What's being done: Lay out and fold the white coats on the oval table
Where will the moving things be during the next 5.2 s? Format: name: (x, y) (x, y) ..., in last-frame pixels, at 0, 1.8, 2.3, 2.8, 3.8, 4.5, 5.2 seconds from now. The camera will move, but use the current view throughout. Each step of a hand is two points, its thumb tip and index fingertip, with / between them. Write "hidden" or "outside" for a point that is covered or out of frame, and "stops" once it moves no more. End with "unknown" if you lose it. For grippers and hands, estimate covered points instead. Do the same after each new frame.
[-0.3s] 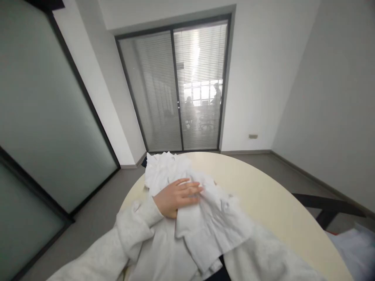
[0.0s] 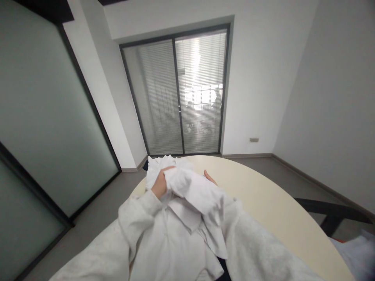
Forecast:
white coat: hidden (158, 208) (161, 208) (164, 204) (160, 189) (177, 202) (177, 202)
white coat: (157, 172) hidden (137, 237) (157, 186) stops
dark navy garment: (221, 273) (159, 268) (157, 266) (172, 264) stops
right hand: (204, 169)/(194, 174) (167, 212)/(173, 192) (173, 211)/(174, 202) (170, 190)/(172, 183) (177, 170)/(178, 167) (196, 199)/(191, 191) (206, 204)/(208, 183)

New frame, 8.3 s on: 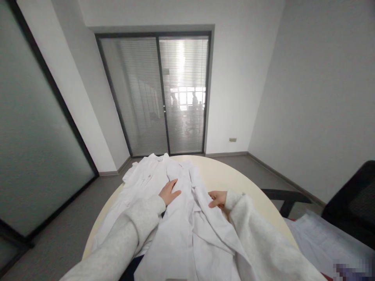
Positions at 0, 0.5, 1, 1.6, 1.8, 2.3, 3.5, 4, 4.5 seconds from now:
white coat: (190, 219) (190, 217) (189, 212) (189, 212) (189, 212) (189, 212) (201, 207) (201, 207) (201, 210)
white coat: (136, 190) (136, 190) (136, 190) (136, 190) (136, 190) (136, 190) (147, 200) hidden hidden
left hand: (180, 192)/(178, 181) (179, 193)/(179, 186) (183, 199)/(184, 189) (184, 204)/(187, 192) (184, 206)/(188, 194) (183, 205)/(186, 192) (148, 170)/(152, 166) unknown
right hand: (212, 209)/(204, 203) (204, 184)/(202, 182) (199, 187)/(199, 179) (199, 191)/(197, 182) (199, 191)/(198, 185) (201, 189)/(197, 183) (228, 174)/(226, 174) (227, 181)/(226, 174) (225, 177)/(224, 175)

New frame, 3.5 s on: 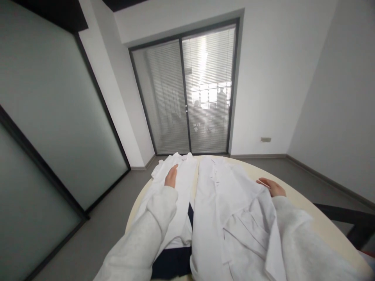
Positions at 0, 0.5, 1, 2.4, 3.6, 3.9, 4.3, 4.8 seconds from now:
white coat: (231, 215) (231, 214) (231, 217) (232, 217) (226, 219) (222, 218) stops
white coat: (176, 199) hidden hidden (165, 193) stops
right hand: (265, 180)/(263, 181) (263, 189)/(261, 181) (261, 185)/(260, 182) (251, 199)/(249, 190) (245, 198)/(233, 186) (235, 206)/(221, 193) (228, 208)/(222, 194) (225, 208)/(222, 195)

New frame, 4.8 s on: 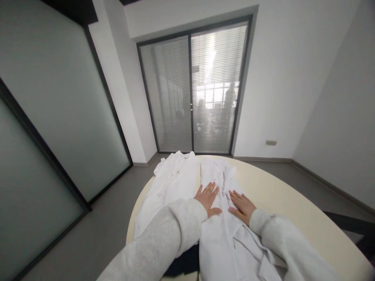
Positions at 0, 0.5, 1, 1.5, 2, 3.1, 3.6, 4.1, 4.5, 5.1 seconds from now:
left hand: (223, 212)/(219, 188) (222, 213)/(219, 193) (221, 213)/(220, 199) unknown
right hand: (230, 208)/(227, 196) (230, 208)/(228, 192) (231, 209)/(227, 197) (231, 209)/(227, 197) (231, 209)/(227, 197) (238, 168)/(237, 169) (219, 177)/(223, 171) (223, 173)/(224, 173) (222, 182)/(221, 180) (220, 189)/(221, 177)

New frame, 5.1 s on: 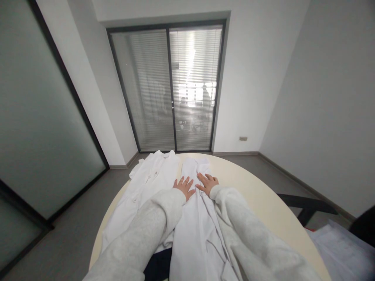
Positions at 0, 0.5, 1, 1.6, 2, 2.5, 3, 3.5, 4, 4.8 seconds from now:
white coat: (198, 212) (198, 212) (198, 212) (198, 212) (199, 212) (200, 214) (200, 210) (203, 197) (205, 200) (205, 204)
left hand: (195, 191)/(193, 181) (192, 187)/(191, 179) (200, 200)/(197, 187) (192, 184)/(195, 183) (194, 184)/(197, 179) (197, 191)/(197, 181) (196, 193)/(197, 184) (202, 207)/(199, 194) (201, 208)/(201, 200) (201, 208)/(201, 200)
right hand: (197, 186)/(198, 175) (200, 184)/(200, 178) (200, 197)/(201, 183) (207, 187)/(204, 185) (204, 189)/(200, 181) (202, 191)/(202, 181) (207, 198)/(207, 192) (205, 197)/(209, 183) (218, 214)/(222, 208) (213, 235)/(218, 240)

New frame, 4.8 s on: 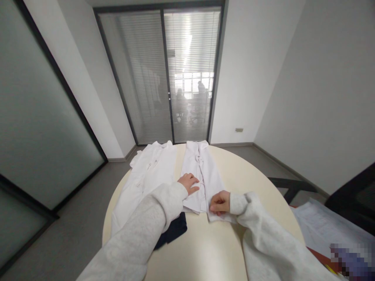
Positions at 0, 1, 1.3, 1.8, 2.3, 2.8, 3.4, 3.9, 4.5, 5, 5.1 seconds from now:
white coat: (203, 182) (203, 182) (201, 199) (175, 197) (163, 189) (153, 183) (153, 183) (153, 183) (163, 192) (178, 191) (190, 191)
left hand: (199, 189)/(199, 183) (192, 176)/(187, 168) (199, 186)/(203, 176) (187, 234)/(200, 220) (137, 181)/(141, 175) (204, 174)/(201, 165) (203, 185)/(196, 173) (203, 186)/(195, 170) (155, 163)/(147, 157) unknown
right hand: (209, 208)/(214, 212) (215, 174)/(217, 169) (213, 175)/(207, 176) (180, 166)/(182, 163) unknown

